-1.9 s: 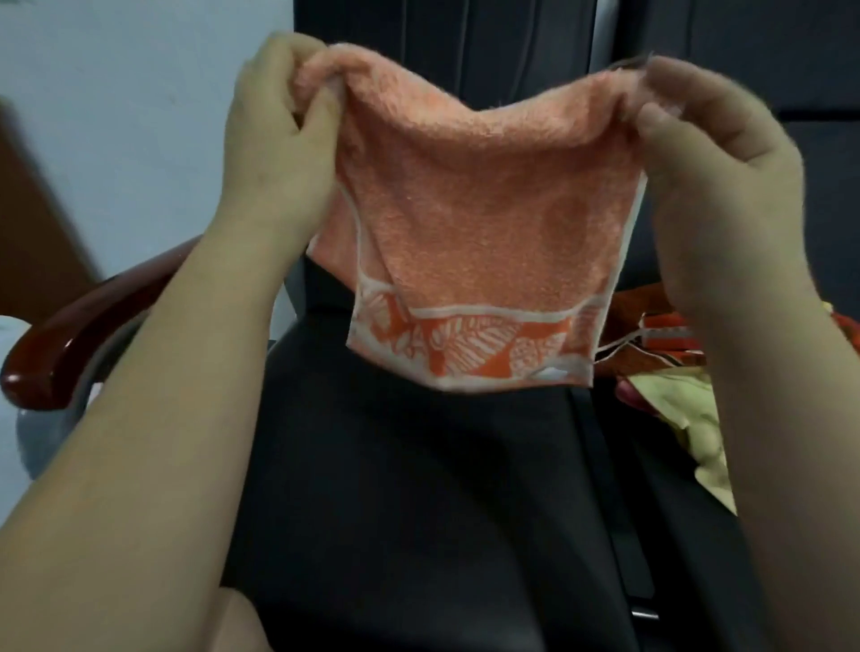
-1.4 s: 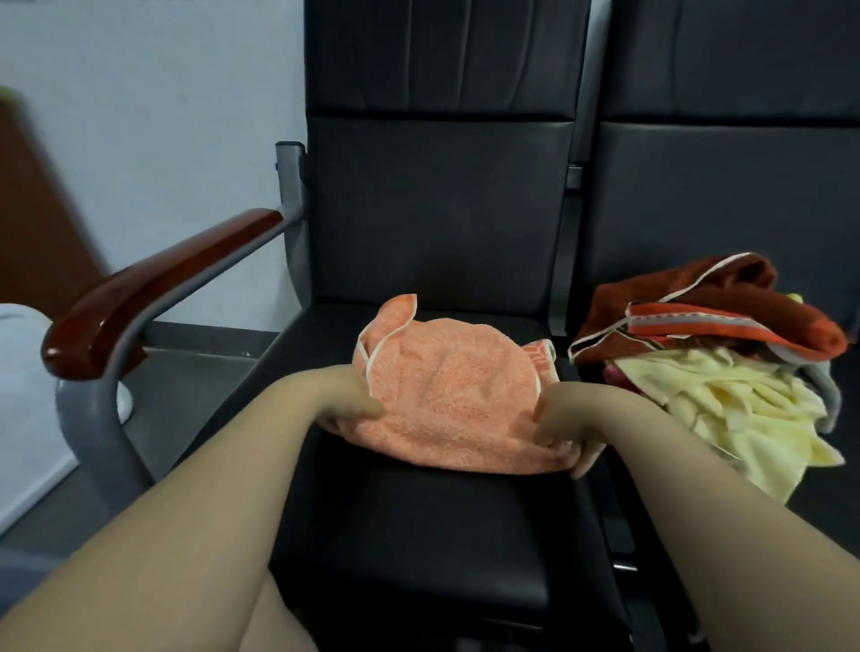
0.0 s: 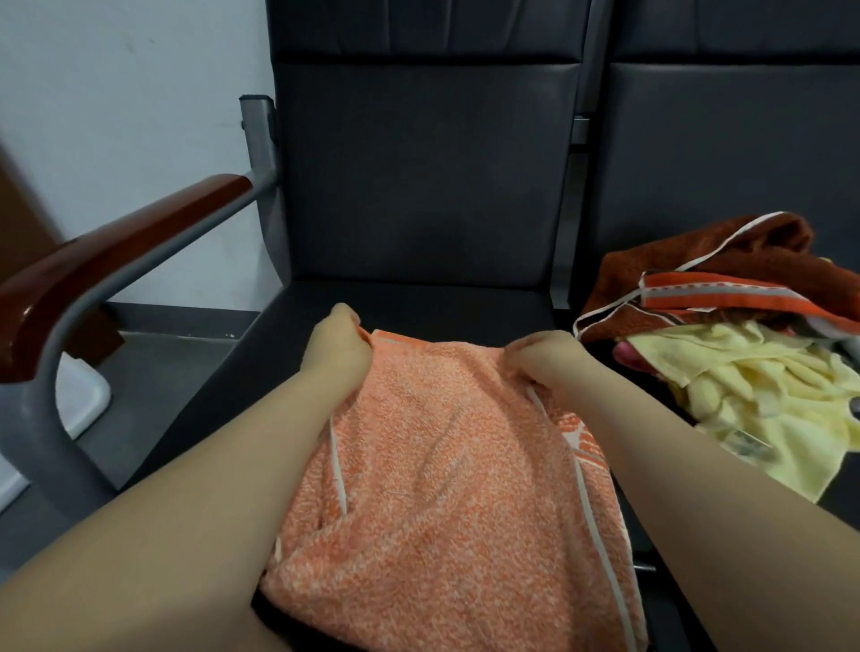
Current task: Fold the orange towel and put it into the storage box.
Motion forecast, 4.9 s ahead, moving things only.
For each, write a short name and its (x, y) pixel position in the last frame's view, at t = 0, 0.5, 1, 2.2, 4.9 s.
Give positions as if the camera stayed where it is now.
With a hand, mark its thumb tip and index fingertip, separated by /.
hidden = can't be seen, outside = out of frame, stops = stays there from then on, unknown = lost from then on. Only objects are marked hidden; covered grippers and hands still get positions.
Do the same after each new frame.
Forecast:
orange towel: (450, 497) (462, 489) (454, 499) (441, 495) (481, 297)
left hand: (354, 344)/(356, 323) (372, 322)/(362, 316) (376, 341)/(375, 342) (348, 327)/(349, 329) (240, 75)/(260, 103)
right hand: (508, 369)/(502, 360) (602, 319)/(596, 310) (579, 374)/(572, 391) (559, 321)/(562, 330) (744, 70)/(774, 61)

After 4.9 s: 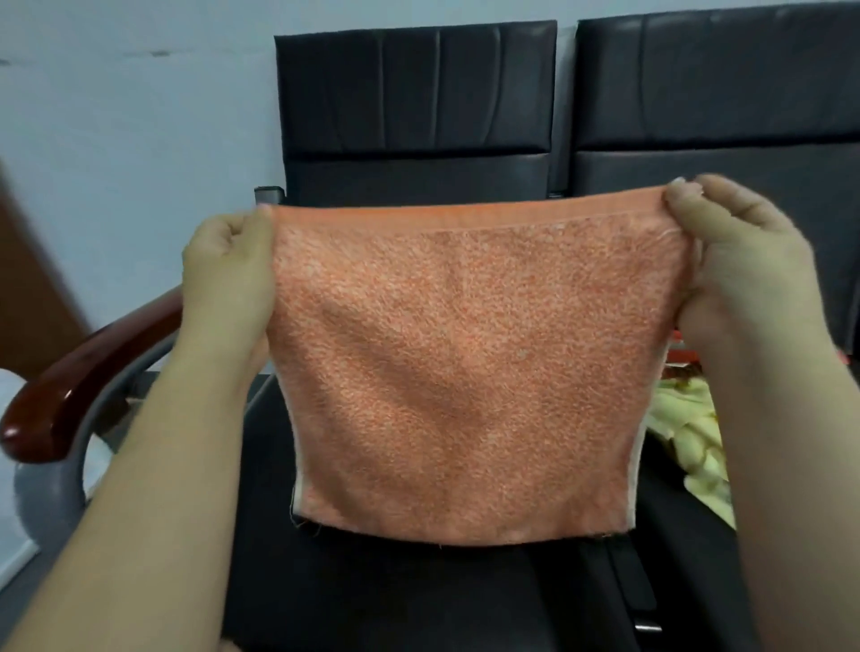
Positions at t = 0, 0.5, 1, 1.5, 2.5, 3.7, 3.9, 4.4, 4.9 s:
orange towel: (470, 370) (477, 440) (488, 446) (487, 447) (477, 364) (453, 280) (440, 418) (445, 469) (452, 536)
left hand: (267, 201)/(281, 218) (410, 255)/(411, 283) (474, 270)/(465, 299) (468, 281)/(499, 284) (397, 241)/(393, 233) (380, 282)/(375, 271) (377, 464)/(385, 456) (376, 552)/(387, 534) (362, 512)/(388, 507)
right hand: (663, 188)/(687, 179) (502, 272)/(515, 260) (482, 287)/(483, 278) (475, 271)/(489, 268) (573, 217)/(578, 179) (526, 274)/(532, 247) (532, 455)/(506, 450) (527, 547)/(509, 519) (547, 500)/(532, 498)

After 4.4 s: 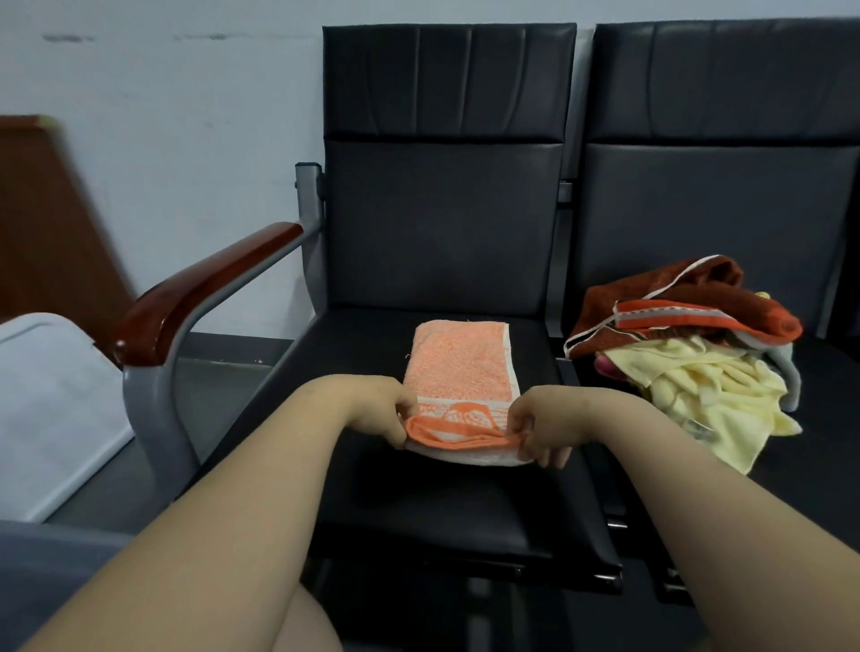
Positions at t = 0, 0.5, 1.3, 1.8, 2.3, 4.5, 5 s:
orange towel: (461, 393) (467, 424) (461, 407) (462, 403) (456, 409) outside outside
left hand: (404, 448)/(413, 438) (400, 406)/(419, 407) (403, 379)/(390, 371) (403, 379)/(385, 366) (441, 378)/(424, 386) outside outside
right hand: (523, 453)/(509, 435) (541, 400)/(530, 400) (495, 363)/(504, 373) (502, 360)/(514, 382) (498, 387)/(517, 394) outside outside

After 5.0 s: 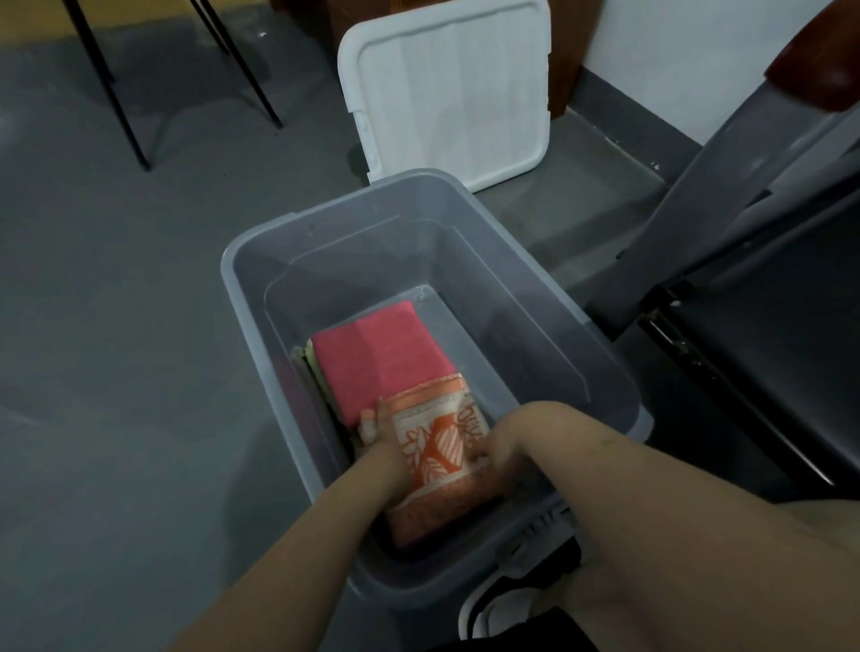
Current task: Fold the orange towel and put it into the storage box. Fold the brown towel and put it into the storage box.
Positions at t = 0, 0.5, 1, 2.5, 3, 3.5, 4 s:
orange towel: (437, 457) (441, 463) (483, 493) hidden hidden hidden hidden
left hand: (387, 386)/(373, 406) (414, 418)/(381, 398) (569, 263)/(556, 262) outside outside unknown
right hand: (514, 486)/(475, 454) (500, 479)/(477, 452) (605, 263)/(587, 244) outside unknown

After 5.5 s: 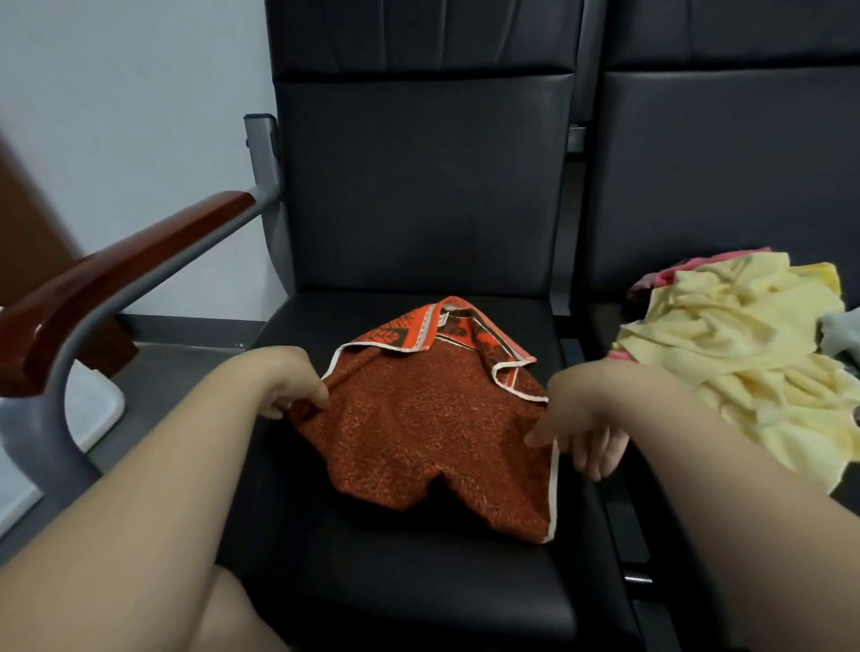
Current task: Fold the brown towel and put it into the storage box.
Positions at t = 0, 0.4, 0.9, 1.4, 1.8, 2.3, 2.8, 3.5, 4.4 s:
brown towel with orange trim: (433, 417) (427, 408) (438, 336) (449, 265) (454, 341) (453, 352) (460, 361) (424, 285) (411, 277)
left hand: (323, 405)/(318, 396) (316, 400)/(317, 398) (278, 241)/(284, 245) (167, 93)/(153, 49) (266, 203)/(267, 170) (290, 230)/(280, 226) (312, 289)/(316, 259) (146, 101)/(166, 102) (297, 234)/(310, 239)
right hand: (529, 445)/(568, 452) (504, 399)/(518, 404) (623, 227)/(637, 219) (756, 93)/outside (676, 152)/(656, 142) (616, 189)/(608, 192) (614, 236)/(593, 203) (720, 93)/(704, 101) (535, 241)/(540, 236)

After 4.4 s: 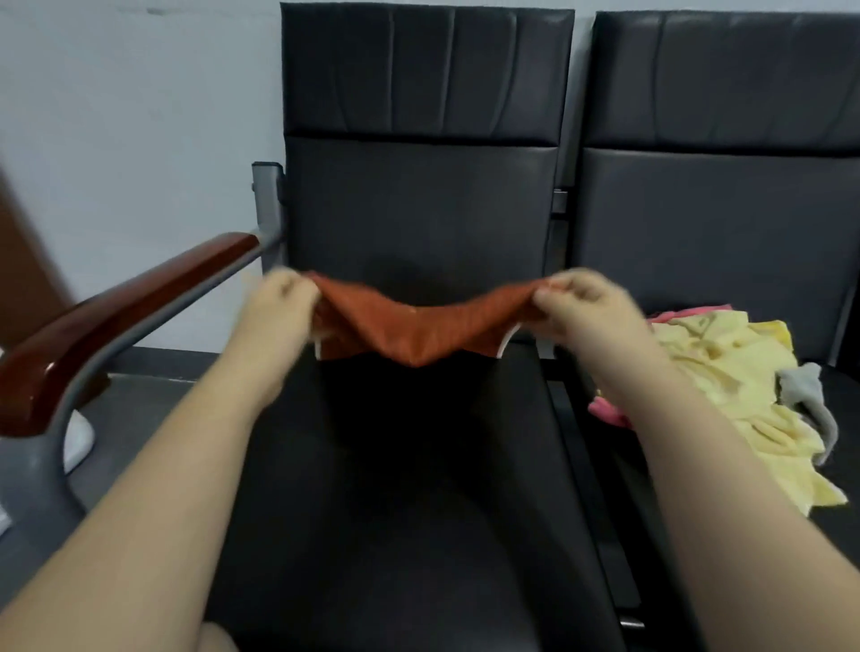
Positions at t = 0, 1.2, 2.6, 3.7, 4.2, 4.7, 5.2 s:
brown towel with orange trim: (419, 327) (446, 524) (450, 541) (460, 597) (451, 564) stops
left hand: (315, 284)/(325, 288) (310, 623)/(353, 524) (361, 384)/(345, 354) (298, 469)/(321, 464) (324, 410)/(327, 410) (344, 425)/(337, 420) (331, 430)/(321, 425)
right hand: (533, 298)/(538, 295) (548, 538)/(591, 558) (553, 406)/(558, 387) (631, 473)/(606, 471) (548, 426)/(551, 426) (528, 421)/(549, 418) (524, 401)/(534, 413)

